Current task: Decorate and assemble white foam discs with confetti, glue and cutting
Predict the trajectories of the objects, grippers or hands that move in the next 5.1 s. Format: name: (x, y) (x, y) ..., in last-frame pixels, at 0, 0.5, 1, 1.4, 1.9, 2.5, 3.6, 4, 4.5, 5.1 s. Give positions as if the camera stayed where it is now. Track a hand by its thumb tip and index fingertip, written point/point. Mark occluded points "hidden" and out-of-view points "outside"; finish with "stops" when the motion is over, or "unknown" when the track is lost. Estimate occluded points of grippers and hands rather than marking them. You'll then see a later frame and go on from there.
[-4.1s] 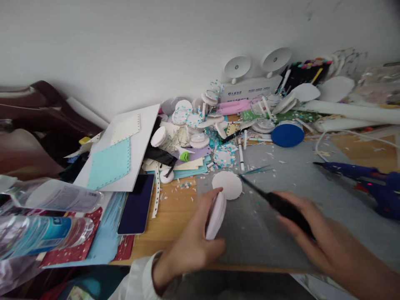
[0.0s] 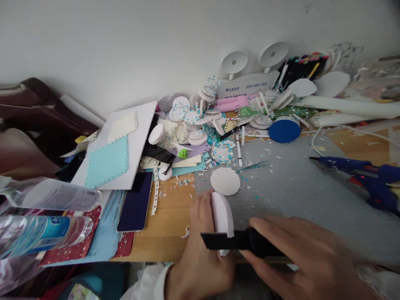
large white foam disc with center peg: (222, 220) (225, 226) (213, 250) (219, 252) (232, 257) (217, 246) (220, 223) (220, 223) (225, 222) (211, 239)
black utility knife: (251, 241) (254, 237) (291, 195) (291, 193) (299, 194) (299, 194) (287, 190) (294, 201) (260, 243) (288, 197)
left hand: (233, 238)/(220, 193) (227, 249)/(225, 209) (206, 257)/(247, 238) (210, 200)/(263, 251) (226, 206)/(252, 241) (210, 204)/(224, 229) (241, 261)/(216, 189) (237, 256)/(218, 194) (246, 271)/(221, 201) (227, 284)/(210, 206)
right hand: (253, 244)/(253, 232) (254, 237)/(253, 224) (277, 201)/(271, 198) (274, 188)/(275, 174) (236, 226)/(228, 223) (246, 205)/(250, 223) (277, 193)/(282, 184) (281, 208)/(281, 194) (248, 246)/(261, 244) (265, 197)/(273, 197)

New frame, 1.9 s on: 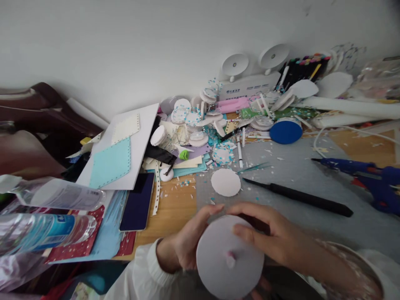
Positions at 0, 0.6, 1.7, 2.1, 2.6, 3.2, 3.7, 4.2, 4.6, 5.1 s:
large white foam disc with center peg: (230, 257) (216, 246) (219, 223) (219, 224) (223, 223) (210, 239) (221, 226) (217, 228) (211, 231) (193, 236)
black utility knife: (297, 196) (297, 196) (286, 192) (292, 203) (258, 244) (287, 199) (251, 242) (247, 234) (246, 230) (269, 211)
left hand: (224, 207)/(250, 242) (209, 204)/(224, 230) (239, 262)/(216, 190) (235, 257)/(217, 195) (244, 272)/(220, 202) (225, 284)/(210, 207) (237, 281)/(218, 203) (231, 279)/(215, 204) (227, 274)/(215, 205) (205, 270)/(190, 203)
right hand: (234, 226)/(226, 224) (244, 206)/(249, 224) (277, 195)/(282, 186) (280, 209)/(280, 195) (246, 247)/(259, 245) (264, 198)/(273, 199) (240, 248)/(255, 248) (240, 242)/(253, 238) (235, 241)/(250, 234) (261, 216)/(265, 215)

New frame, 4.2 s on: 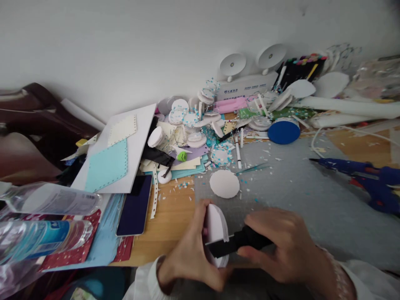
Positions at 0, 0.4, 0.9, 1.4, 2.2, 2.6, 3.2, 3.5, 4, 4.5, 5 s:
large white foam disc with center peg: (216, 231) (210, 234) (192, 240) (219, 236) (197, 236) (215, 209) (214, 209) (217, 210) (230, 220) (229, 222) (217, 209)
black utility knife: (247, 238) (246, 233) (268, 213) (251, 247) (256, 209) (300, 167) (292, 166) (286, 171) (287, 168) (295, 171) (295, 171)
small plain white foam disc: (224, 183) (224, 183) (224, 183) (224, 183) (224, 183) (224, 183) (224, 183) (224, 183) (224, 183) (222, 178) (246, 164)
left hand: (231, 283)/(214, 206) (227, 279)/(214, 207) (205, 275)/(189, 206) (234, 280)/(215, 207) (216, 270)/(196, 207) (231, 230)/(201, 180) (209, 241)/(204, 194) (213, 238)/(215, 191) (226, 252)/(229, 195) (226, 255)/(228, 199) (216, 238)/(213, 189)
right hand: (240, 247)/(253, 241) (234, 245)/(250, 237) (261, 218)/(265, 217) (242, 255)/(259, 250) (246, 212)/(251, 211) (282, 173)/(292, 165) (287, 172)/(286, 154) (286, 173)/(283, 153) (273, 165)/(263, 159) (227, 189)/(217, 179) (255, 173)/(248, 165)

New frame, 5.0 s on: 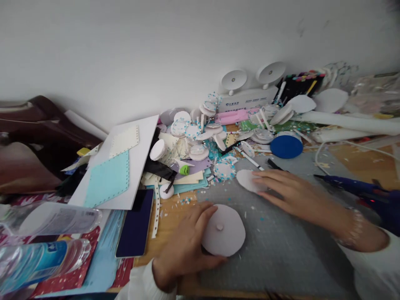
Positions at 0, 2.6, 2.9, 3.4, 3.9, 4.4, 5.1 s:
large white foam disc with center peg: (223, 230) (234, 227) (234, 227) (235, 225) (212, 215) (212, 220) (212, 220)
small plain white foam disc: (251, 181) (244, 175) stops
blue hot glue gun: (372, 193) (359, 179) (351, 187) (330, 177) (284, 201) (288, 216) (289, 215)
foam disc decorated with blue confetti: (223, 170) (209, 184) (211, 188) (233, 189) stops
left hand: (222, 263)/(218, 208) (210, 191)/(205, 185) (202, 193)/(201, 180) (240, 256)/(226, 203) (197, 186)/(224, 186) (201, 194)/(224, 193) (202, 195)/(224, 194)
right hand: (261, 191)/(253, 182) (324, 203)/(354, 207) (320, 211)/(349, 214) (310, 194)/(340, 200) (263, 206)/(268, 201) (253, 213)/(261, 204) (255, 214)/(261, 204)

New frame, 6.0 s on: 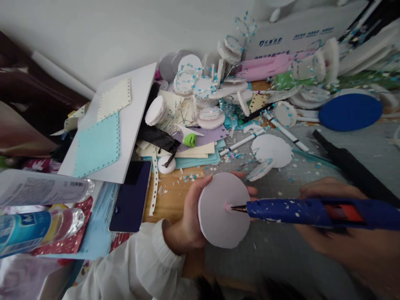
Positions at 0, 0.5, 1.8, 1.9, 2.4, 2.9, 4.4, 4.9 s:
blue hot glue gun: (326, 212) (328, 210) (332, 225) (326, 224) (326, 220) (332, 223) hidden hidden
left hand: (213, 174)/(245, 175) (212, 174)/(245, 176) (213, 174)/(246, 176) (214, 175)/(246, 176) (213, 174)/(246, 176) (210, 173)/(244, 175) (202, 174)/(228, 172) (202, 173)/(228, 170)
right hand: (289, 207)/(302, 199) (292, 205)/(307, 199) (299, 218)/(308, 205) (298, 222)/(306, 207) (298, 215)/(308, 205) (299, 222)/(308, 205) unknown

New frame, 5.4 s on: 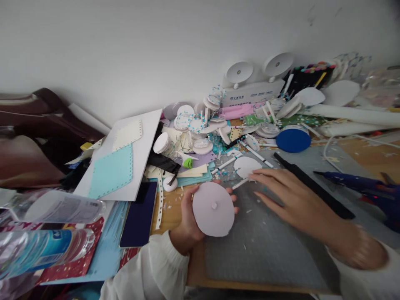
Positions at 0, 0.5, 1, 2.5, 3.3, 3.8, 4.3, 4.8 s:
large white foam disc with center peg: (213, 209) (217, 217) (218, 215) (207, 197) (226, 196) (228, 198) (231, 211) (232, 215)
foam disc decorated with blue confetti: (241, 183) (218, 206) (220, 209) (203, 187) (222, 195) (224, 188) (225, 208) (231, 216)
left hand: (200, 185)/(220, 182) (202, 189)/(222, 186) (204, 189)/(224, 187) (194, 176)/(209, 168) (220, 191)/(213, 170) (213, 192)/(213, 170) (224, 224)/(227, 191) (236, 243)/(233, 201)
right hand: (263, 194)/(251, 182) (238, 214)/(226, 212) (240, 220)/(224, 217) (233, 197)/(230, 190) (235, 200)/(227, 180) (238, 194)/(227, 179) (242, 208)/(228, 192) (245, 215)/(245, 214)

